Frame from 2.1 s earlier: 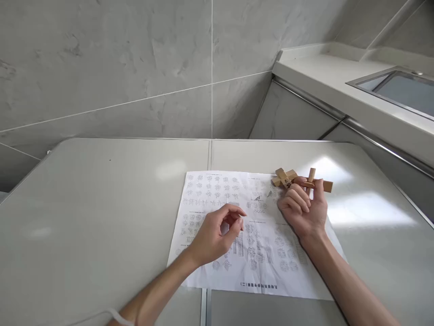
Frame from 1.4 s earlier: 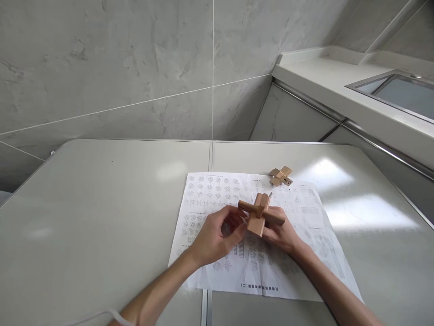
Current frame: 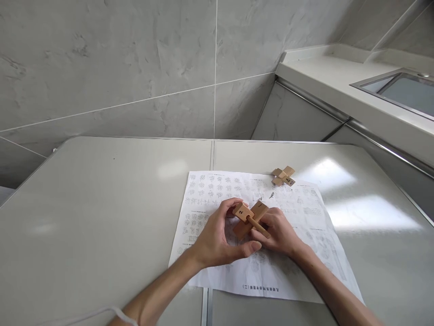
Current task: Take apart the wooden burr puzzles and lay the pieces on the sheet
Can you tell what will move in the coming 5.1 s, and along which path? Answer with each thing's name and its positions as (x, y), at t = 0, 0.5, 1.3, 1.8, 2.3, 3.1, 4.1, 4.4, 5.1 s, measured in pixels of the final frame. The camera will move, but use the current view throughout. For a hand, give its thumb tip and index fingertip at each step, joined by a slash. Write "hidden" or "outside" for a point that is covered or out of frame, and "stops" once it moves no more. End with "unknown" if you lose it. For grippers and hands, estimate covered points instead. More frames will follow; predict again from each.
flat wooden puzzle piece with side notch: (250, 219) (246, 218) (242, 213) (245, 222) (246, 223) (243, 220) (241, 221) (242, 221) (239, 218)
flat wooden puzzle piece with side notch: (254, 223) (243, 221) (242, 218) (245, 217) (245, 218) (241, 218) (243, 219) (242, 218) (236, 217)
left hand: (263, 250)/(246, 205) (255, 238)/(238, 197) (250, 232)/(236, 197) (265, 252)/(249, 197) (266, 256)/(251, 198) (262, 249)/(239, 198) (261, 245)/(240, 205) (262, 244)/(239, 206) (255, 237)/(235, 203)
right hand: (252, 227)/(268, 234) (244, 228)/(255, 234) (256, 210)/(267, 229) (257, 210)/(267, 229) (257, 212)/(269, 229) (260, 213)/(253, 209) (249, 221)/(246, 218) (250, 217)/(245, 216) (249, 213)/(245, 212)

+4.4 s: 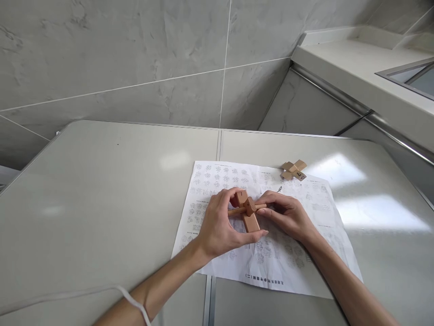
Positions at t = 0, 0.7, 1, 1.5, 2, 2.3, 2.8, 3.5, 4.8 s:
flat wooden puzzle piece with side notch: (248, 212) (244, 209) (244, 210) (245, 215) (245, 218) (246, 209) (244, 205) (247, 210) (257, 217)
flat wooden puzzle piece with side notch: (248, 209) (242, 208) (240, 209) (242, 212) (248, 210) (251, 211) (248, 209) (245, 214) (252, 219)
flat wooden puzzle piece with closed slot: (250, 206) (249, 205) (251, 205) (256, 211) (258, 212) (249, 213) (250, 219) (249, 223) (269, 221)
left hand: (268, 236)/(246, 197) (260, 229)/(242, 194) (261, 229)/(243, 193) (257, 226)/(247, 194) (250, 219)/(253, 196) (256, 221)/(252, 194) (270, 245)/(238, 183) (269, 251)/(248, 190) (272, 253)/(252, 188)
right hand: (256, 209)/(251, 207) (255, 205)/(251, 204) (254, 206)/(250, 206) (272, 210)/(258, 202) (267, 220)/(269, 221) (265, 206)/(268, 222) (262, 205)/(254, 211) (250, 218)/(247, 220) (266, 205)/(259, 211)

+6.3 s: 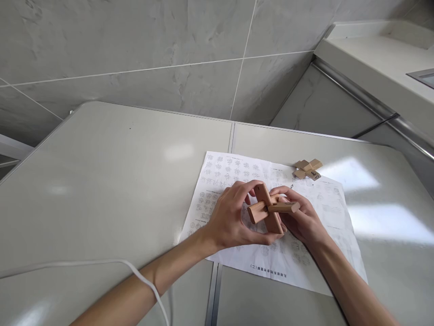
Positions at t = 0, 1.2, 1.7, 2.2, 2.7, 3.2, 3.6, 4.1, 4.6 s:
flat wooden puzzle piece with side notch: (269, 209) (267, 208) (251, 185) (220, 168) stops
flat wooden puzzle piece with side notch: (263, 210) (267, 205) (278, 194) (277, 195) (277, 196) (262, 203) (256, 206) (258, 200) (254, 194)
flat wooden puzzle piece with closed slot: (281, 207) (285, 202) (293, 188) (291, 190) (292, 191) (275, 197) (268, 201) (272, 201) (258, 195)
left hand: (283, 242)/(268, 189) (283, 242)/(263, 187) (269, 211)/(246, 171) (233, 181)/(215, 159) (234, 177)/(216, 160) (235, 175)/(227, 162) (272, 228)/(264, 200) (257, 204)/(251, 206) (253, 196)/(247, 199)
right hand: (279, 199)/(270, 199) (283, 194)/(273, 195) (291, 188)/(283, 185) (289, 189)/(282, 187) (289, 190)/(282, 188) (280, 192)/(272, 193) (273, 196)/(266, 197) (271, 198)/(265, 198) (259, 217)/(257, 189)

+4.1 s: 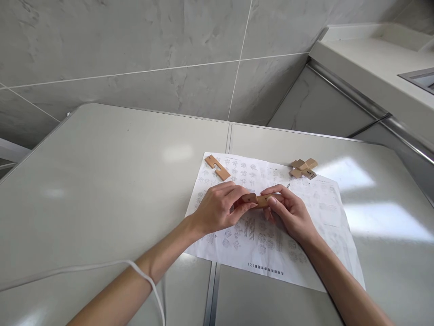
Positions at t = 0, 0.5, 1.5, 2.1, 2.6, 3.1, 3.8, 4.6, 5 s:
flat wooden puzzle piece with side notch: (254, 199) (251, 194) (255, 204) (255, 204) (260, 204) (270, 233) (202, 179) (202, 171) (204, 173)
flat wooden puzzle piece with closed slot: (268, 200) (255, 195) (257, 206) (257, 208) (267, 211) (275, 242) (282, 241) (237, 165) (229, 161)
left hand: (254, 203)/(248, 205) (249, 196)/(244, 199) (254, 203)/(246, 208) (254, 204)/(245, 209) (260, 206)/(247, 210) (275, 231)/(257, 238) (204, 176)/(195, 185) (208, 159)/(197, 175) (207, 162)/(200, 161)
right hand: (267, 197)/(262, 197) (256, 217)/(254, 188) (251, 229)/(253, 184) (253, 229)/(254, 187) (259, 229)/(262, 185) (260, 252)/(265, 208) (274, 256)/(271, 213) (241, 181)/(227, 162) (236, 174)/(218, 163)

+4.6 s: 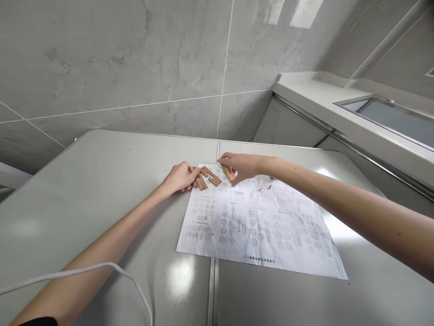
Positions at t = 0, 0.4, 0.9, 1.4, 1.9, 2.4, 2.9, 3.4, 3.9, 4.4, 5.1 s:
chunky light wooden burr puzzle: (280, 172) (280, 172) (280, 172) (280, 172) (280, 170) (266, 177) (257, 204) (258, 214) (252, 213) (247, 205) (246, 203)
left hand: (203, 170)/(195, 183) (203, 172)/(196, 172) (200, 171)/(195, 169) (194, 161)/(193, 153) (200, 162)/(206, 150) (221, 189)/(237, 156) (266, 229)/(264, 188) (270, 244)/(270, 205) (261, 240)/(262, 202) (261, 228)/(254, 198) (250, 199)/(254, 193)
right hand: (232, 186)/(220, 171) (227, 180)/(212, 173) (237, 174)/(219, 160) (283, 168)/(291, 168) (275, 177)/(297, 180) (272, 182)/(284, 187) (266, 213)/(269, 212) (263, 232)/(268, 236) (253, 224)/(264, 229) (253, 218)/(250, 217) (245, 221)/(241, 200)

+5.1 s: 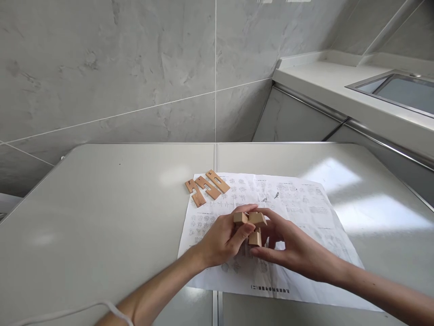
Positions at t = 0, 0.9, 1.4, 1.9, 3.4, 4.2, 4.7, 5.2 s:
chunky light wooden burr puzzle: (250, 225) (251, 227) (251, 229) (252, 234) (255, 227) (250, 234) (241, 228) (190, 221)
left hand: (254, 223)/(259, 209) (247, 213)/(252, 220) (246, 213)/(251, 226) (249, 214)/(254, 212) (263, 236)/(257, 215) (269, 259)/(266, 219) (260, 248)/(253, 209) (211, 226)/(197, 203)
right hand: (250, 250)/(245, 219) (261, 239)/(254, 223) (254, 230)/(259, 237) (261, 249)/(269, 260) (268, 238)/(286, 246) (273, 245)/(270, 250) (315, 282)/(304, 269) unknown

